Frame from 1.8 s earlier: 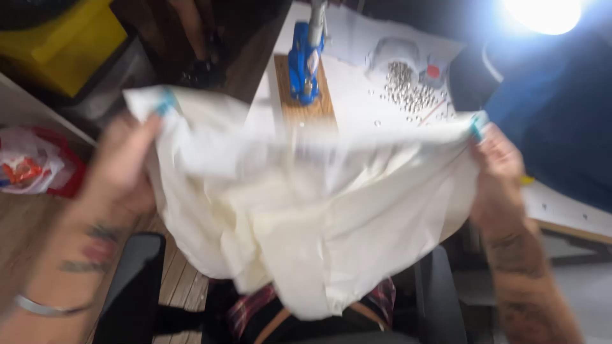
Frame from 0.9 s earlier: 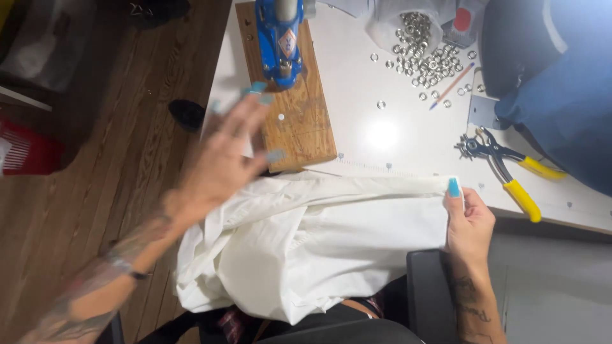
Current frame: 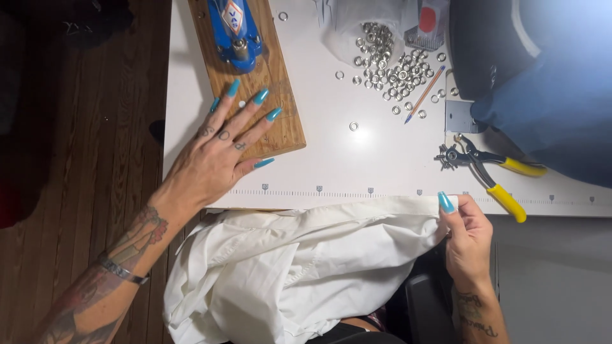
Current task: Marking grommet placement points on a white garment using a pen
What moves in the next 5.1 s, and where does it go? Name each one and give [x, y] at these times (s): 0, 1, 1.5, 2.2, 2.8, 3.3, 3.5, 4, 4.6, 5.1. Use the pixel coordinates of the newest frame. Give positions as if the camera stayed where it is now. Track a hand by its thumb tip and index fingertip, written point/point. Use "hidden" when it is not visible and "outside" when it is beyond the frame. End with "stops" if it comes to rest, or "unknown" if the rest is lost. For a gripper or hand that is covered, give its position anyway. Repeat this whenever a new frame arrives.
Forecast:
white garment: [292, 268] outside [349, 340] [351, 300] [333, 252] [310, 233] [302, 231] [307, 223] [322, 238] [328, 234]
left hand: [263, 161]/[273, 115] outside unknown
right hand: [446, 202]/[441, 207] outside unknown

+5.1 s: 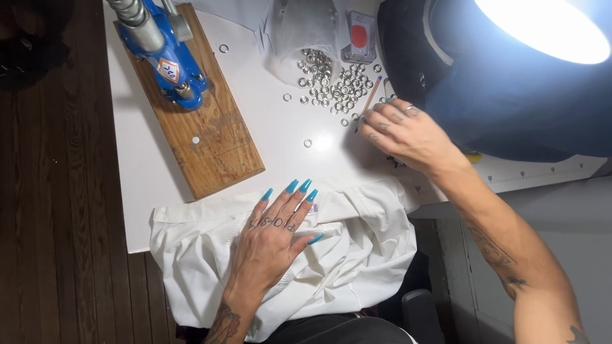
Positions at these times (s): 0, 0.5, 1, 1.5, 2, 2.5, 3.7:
white garment: [296, 253] [290, 258] [288, 260] [298, 261] [349, 225] [356, 205] [326, 209]
orange ballpoint pen: [369, 100] [375, 104] [375, 96] [382, 164] [347, 198] stops
left hand: [314, 236]/[310, 199] [313, 236]/[307, 201] [312, 238]/[308, 200] [316, 238]/[314, 200] [316, 225]/[322, 196] [428, 18]/[423, 38] [417, 32]/[415, 49]
right hand: [373, 125]/[364, 126] [389, 102]/[384, 105] [372, 116]/[385, 113] [380, 167]/[380, 171] [367, 202]/[346, 190] [364, 193]/[347, 183] [356, 202]/[339, 184]

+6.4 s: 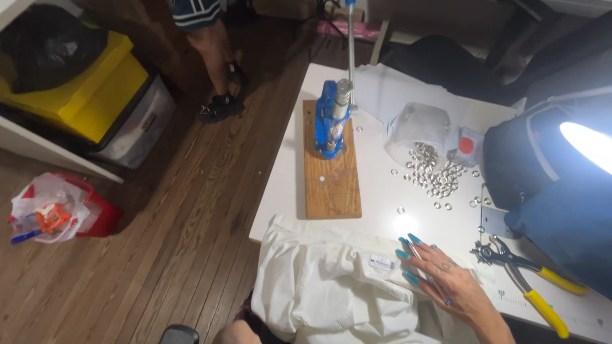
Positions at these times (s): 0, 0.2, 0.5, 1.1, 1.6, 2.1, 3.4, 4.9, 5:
white garment: [349, 282] [346, 285] [366, 302] [366, 291] [380, 291] [373, 296] outside [388, 332] [385, 323]
orange ballpoint pen: [427, 274] [429, 275] [430, 279] [444, 272] [562, 316] [548, 312] [486, 275] outside outside
right hand: [421, 281]/[407, 258] [419, 280]/[406, 257] [419, 283]/[409, 258] [434, 282]/[424, 258] [520, 297]/[526, 295] [492, 289]/[518, 291] [439, 326]/[456, 310] outside outside

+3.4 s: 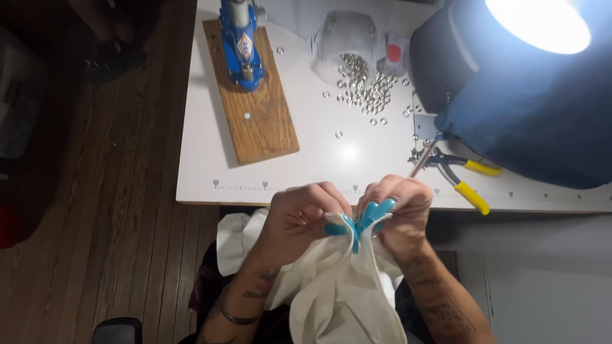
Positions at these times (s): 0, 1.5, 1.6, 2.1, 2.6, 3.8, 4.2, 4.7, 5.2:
white garment: [335, 282] [331, 250] [325, 242] [329, 254] [303, 234] [285, 227] [293, 223] [295, 222] [298, 225]
orange ballpoint pen: [419, 167] [497, 239] [441, 290] [472, 187] [425, 157] [387, 171] [395, 178] [394, 175] [354, 178]
left hand: [341, 230]/[343, 220] [292, 180]/[274, 181] [288, 178]/[273, 177] [250, 226]/[228, 235] [205, 216]/[186, 223] [215, 189]/[201, 177] [212, 187]/[209, 184] [209, 189]/[209, 185] [303, 228]/[290, 173]
right hand: [382, 229]/[396, 210] [411, 318]/[439, 243] [365, 318]/[374, 284] [403, 215]/[421, 214] [406, 151]/[399, 182] [360, 176]/[362, 181] [367, 175]/[367, 176] [361, 178]/[354, 181] [320, 204]/[314, 194]

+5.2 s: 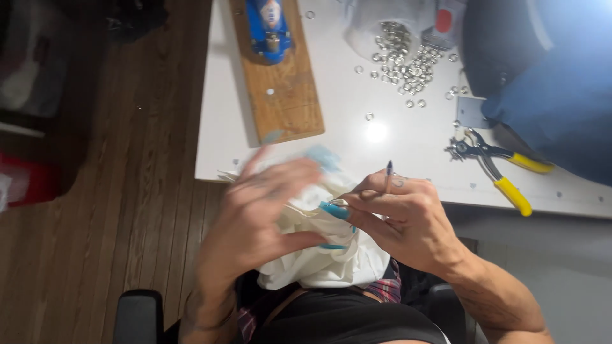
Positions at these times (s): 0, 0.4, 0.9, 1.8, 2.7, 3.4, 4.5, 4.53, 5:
white garment: [320, 234] [322, 232] [320, 232] [331, 215] [321, 211] [321, 212] stops
orange ballpoint pen: [387, 186] [386, 187] [401, 195] [530, 233] [418, 213] [418, 214] [421, 220] stops
left hand: [326, 239]/[316, 177] [334, 221]/[348, 195] [330, 223]/[344, 209] [343, 235]/[341, 229] [349, 240]/[347, 239] [347, 243]/[350, 236] [347, 243]/[348, 239] stops
right hand: [347, 213]/[340, 200] [346, 213]/[343, 204] [357, 211]/[354, 207] [490, 213]/[440, 227] [386, 203]/[387, 227] [382, 205]/[385, 229] [383, 215]/[386, 233] stops

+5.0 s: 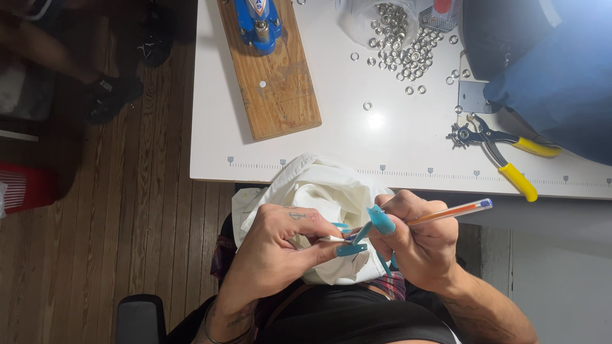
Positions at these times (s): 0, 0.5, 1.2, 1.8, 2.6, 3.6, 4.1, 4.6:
white garment: [323, 215] [323, 215] [322, 216] [321, 216] [328, 264] [298, 332] outside [377, 334]
orange ballpoint pen: [426, 219] [426, 217] [423, 223] [424, 222] [328, 214] [311, 246] outside [576, 290]
left hand: [347, 245]/[348, 242] [349, 246]/[349, 242] [346, 244]/[347, 239] [347, 244]/[349, 239] [340, 284]/[350, 278] [288, 329]/[305, 316] [345, 336]/[323, 318] [262, 341]/[258, 331]
right hand: [383, 216]/[388, 234] [385, 213]/[385, 229] [380, 217]/[385, 236] [382, 214]/[383, 233] [334, 239]/[296, 225] [293, 254]/[286, 242] [388, 324]/[403, 312] [519, 306]/[540, 290]

